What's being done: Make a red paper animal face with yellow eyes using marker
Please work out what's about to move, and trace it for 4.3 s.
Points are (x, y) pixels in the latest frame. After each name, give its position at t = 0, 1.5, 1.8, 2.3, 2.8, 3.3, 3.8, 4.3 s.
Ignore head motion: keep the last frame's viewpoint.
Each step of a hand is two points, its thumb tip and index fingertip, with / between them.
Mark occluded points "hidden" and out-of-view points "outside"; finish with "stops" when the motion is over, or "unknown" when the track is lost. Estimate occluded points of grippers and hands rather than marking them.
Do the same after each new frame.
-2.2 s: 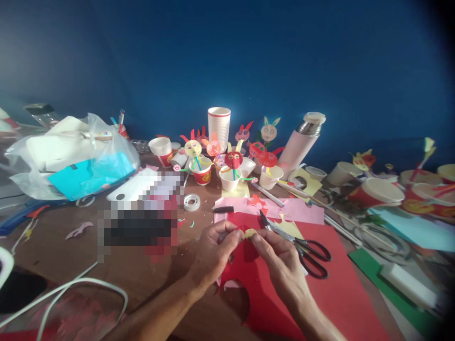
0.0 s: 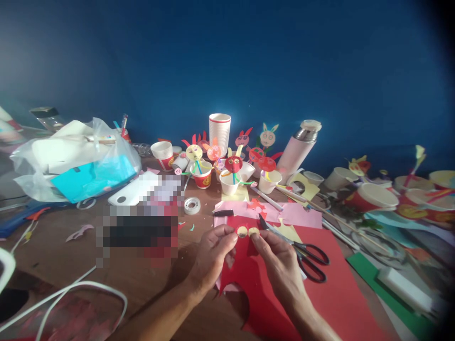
left hand: (237, 233)/(237, 240) (234, 235)/(231, 246) (233, 235)/(231, 246) (235, 235)/(230, 246) (234, 234)/(230, 245) (235, 231)/(230, 244) (230, 240)/(236, 235) (230, 272)/(248, 262)

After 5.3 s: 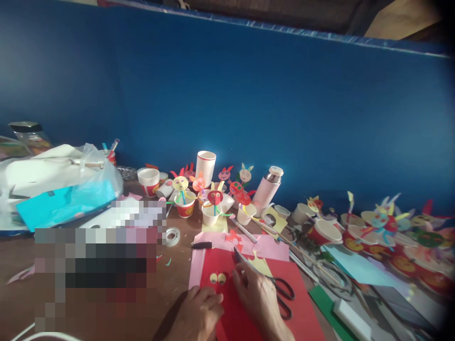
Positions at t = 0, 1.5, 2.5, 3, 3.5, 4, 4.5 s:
silver and black marker: hidden (249, 285) (249, 285) (249, 285) (249, 285) (247, 250) (267, 264)
left hand: (218, 318)/(220, 315) (224, 295)/(220, 302) (219, 317)/(225, 317) (220, 322)/(228, 317) (220, 321)/(228, 312) (221, 319)/(228, 312) (226, 315)/(228, 310)
right hand: (237, 272)/(235, 273) (257, 260)/(259, 272) (252, 274)/(253, 278) (255, 264)/(255, 271) (246, 268)/(248, 271) (251, 266)/(242, 252) (260, 264)/(258, 246)

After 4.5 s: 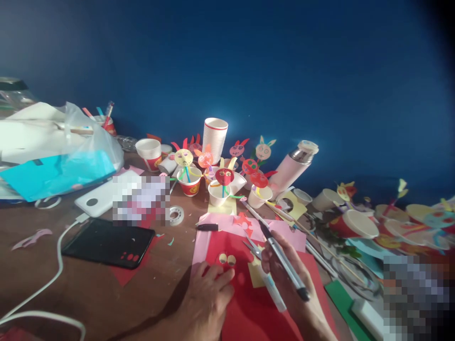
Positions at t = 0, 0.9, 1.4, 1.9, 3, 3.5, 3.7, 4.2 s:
silver and black marker: (284, 260) (271, 281) (265, 274) (263, 273) (255, 281) (252, 286) (254, 289) (253, 294)
left hand: (229, 300)/(232, 296) (233, 300)/(231, 297) (232, 299)/(230, 297) (232, 303)/(231, 300) (220, 287)/(234, 285) (216, 285)/(231, 293) stops
right hand: (275, 259)/(273, 236) (248, 264)/(251, 273) (243, 262)/(248, 273) (242, 263)/(246, 272) (246, 261)/(241, 250) (245, 264)/(241, 258) (244, 265)/(240, 260) (248, 268)/(240, 259)

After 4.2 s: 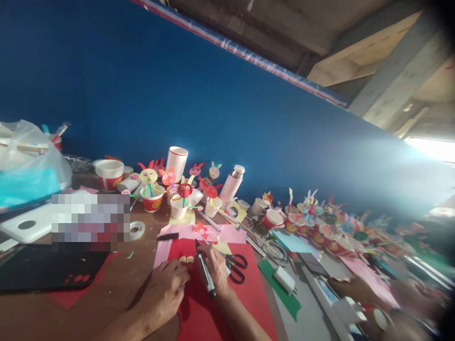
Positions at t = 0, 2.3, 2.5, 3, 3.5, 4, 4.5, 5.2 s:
silver and black marker: (206, 273) hidden (209, 262) (209, 262) (211, 261) (211, 263) (212, 262) (214, 256)
left hand: (176, 284)/(188, 288) (193, 285)/(188, 292) (193, 276)/(189, 287) (189, 266)/(189, 277) (189, 271)/(188, 280) stops

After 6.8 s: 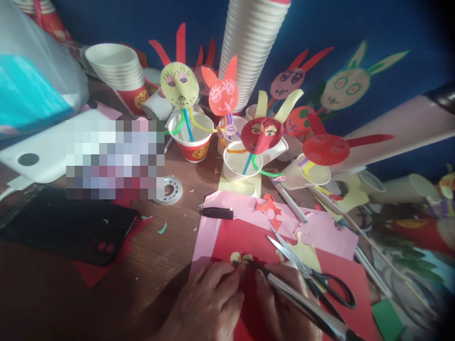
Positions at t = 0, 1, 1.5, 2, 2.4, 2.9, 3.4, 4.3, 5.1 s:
silver and black marker: (301, 300) (305, 299) (302, 297) (303, 299) (306, 299) (310, 299) (311, 299) (333, 333) (298, 291)
left hand: (244, 304)/(239, 295) (244, 298)/(240, 296) (241, 299)/(241, 296) (243, 303)/(241, 297) (242, 303)/(241, 295) (242, 309)/(240, 296) (242, 306)/(242, 295) (234, 307)/(239, 299) (243, 317)/(239, 297)
right hand: (261, 270)/(264, 271) (266, 272)/(266, 273) (258, 270)/(259, 270) (260, 271)/(260, 270) (263, 272)/(263, 271) (264, 271)/(266, 271) (265, 272)/(268, 274) (299, 306)/(305, 299) (254, 269)/(255, 276)

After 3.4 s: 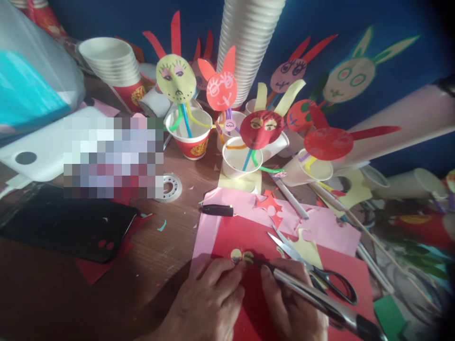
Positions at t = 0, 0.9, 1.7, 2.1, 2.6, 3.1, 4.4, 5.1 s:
silver and black marker: (313, 296) (335, 331) (299, 288) (295, 291) (294, 293) (294, 293) (299, 294) (302, 293)
left hand: (243, 302)/(242, 292) (234, 303)/(240, 296) (244, 313)/(240, 294) (243, 306)/(240, 294) stops
right hand: (266, 269)/(269, 271) (300, 303)/(307, 296) (254, 266)/(255, 273) (249, 263)/(250, 271) (248, 262)/(248, 268) (248, 263)/(249, 268) (252, 264)/(255, 275) (254, 263)/(257, 273)

